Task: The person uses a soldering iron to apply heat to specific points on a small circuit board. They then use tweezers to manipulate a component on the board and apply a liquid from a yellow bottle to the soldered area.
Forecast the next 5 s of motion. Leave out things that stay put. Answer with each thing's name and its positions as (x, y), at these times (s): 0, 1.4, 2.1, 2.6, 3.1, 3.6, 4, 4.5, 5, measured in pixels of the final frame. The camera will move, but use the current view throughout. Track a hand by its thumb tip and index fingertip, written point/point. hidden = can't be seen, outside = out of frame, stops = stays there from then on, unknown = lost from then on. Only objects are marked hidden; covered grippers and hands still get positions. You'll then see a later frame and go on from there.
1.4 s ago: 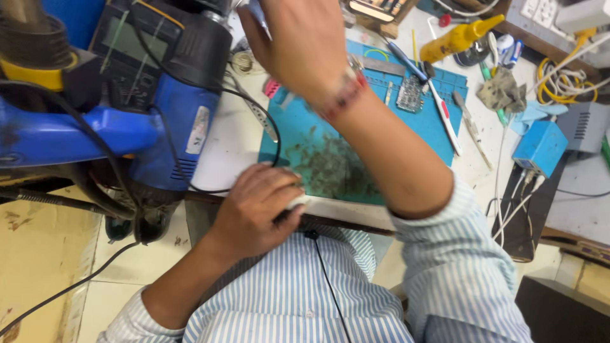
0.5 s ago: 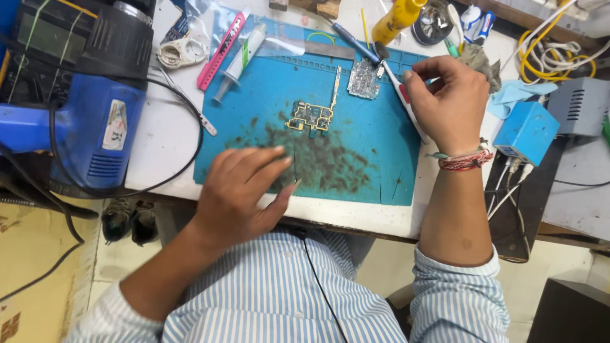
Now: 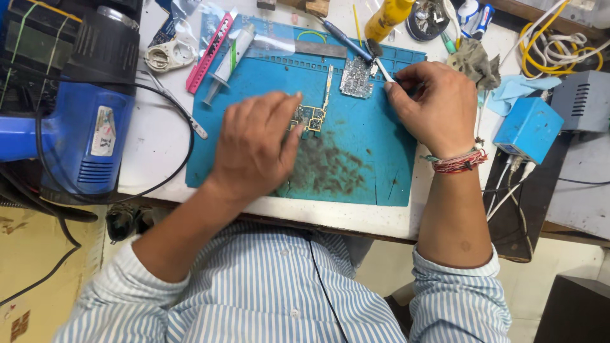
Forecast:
curved metal tweezers: (177, 104) (177, 104) (177, 104) (177, 104) (177, 104) (177, 104) (177, 104) (209, 107) (329, 137)
left hand: (302, 129)/(298, 96) (294, 82)/(287, 78) (297, 98)/(325, 74) (306, 90)/(311, 63) (288, 60)/(289, 33) (305, 173)/(303, 159) (194, 112)/(189, 81) (194, 111)/(193, 107) (305, 161)/(305, 140)
right hand: (391, 85)/(401, 79) (457, 49)/(459, 54) (427, 56)/(428, 58) (419, 58)/(424, 66) (422, 61)/(423, 64) (486, 38)/(490, 54) (480, 37)/(485, 47) (455, 42)/(459, 47) (334, 147)/(327, 133)

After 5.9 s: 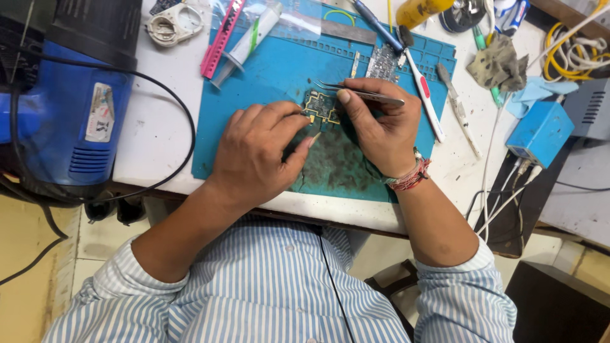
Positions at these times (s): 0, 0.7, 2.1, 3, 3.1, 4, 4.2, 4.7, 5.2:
small gold-edged circuit board: (321, 106) (321, 106) (321, 106) (321, 106) (321, 106) (321, 106) (321, 106) (321, 106) (313, 115)
curved metal tweezers: (360, 93) (364, 94) (395, 97) (370, 104) (370, 105) (365, 118) (364, 119) stops
yellow squeeze bottle: (421, 10) (421, 10) hidden (279, 101) (281, 102) (267, 68) (259, 66) (244, 59) (244, 59)
left hand: (308, 143)/(305, 121) (307, 143)/(308, 102) unknown
right hand: (343, 96)/(346, 83) (346, 94)/(350, 84) (363, 101)/(368, 103) (344, 106)/(351, 105) (343, 106)/(351, 105) (339, 117)/(348, 116) stops

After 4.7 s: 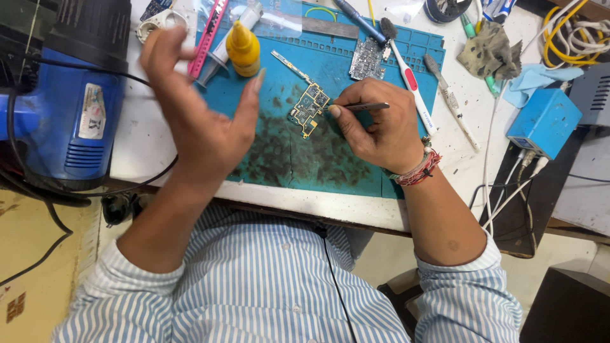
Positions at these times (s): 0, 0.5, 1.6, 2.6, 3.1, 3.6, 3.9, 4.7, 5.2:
small gold-edged circuit board: (309, 107) (313, 105) (314, 117) stops
curved metal tweezers: (357, 107) (358, 107) (366, 122) (365, 123) (365, 120) (362, 125) stops
left hand: (257, 82)/(196, 44) (309, 140)/(310, 108) (308, 141)/(304, 98) (308, 140)/(304, 93) (308, 138)/(306, 85) (309, 138)/(307, 87) stops
right hand: (333, 108)/(342, 107) (334, 108)/(343, 106) (344, 125)/(346, 114) (341, 124)/(344, 116) (343, 121)/(345, 113) (339, 123)/(341, 115) (336, 125)/(339, 117) (339, 127)/(342, 121) (341, 125)/(344, 118)

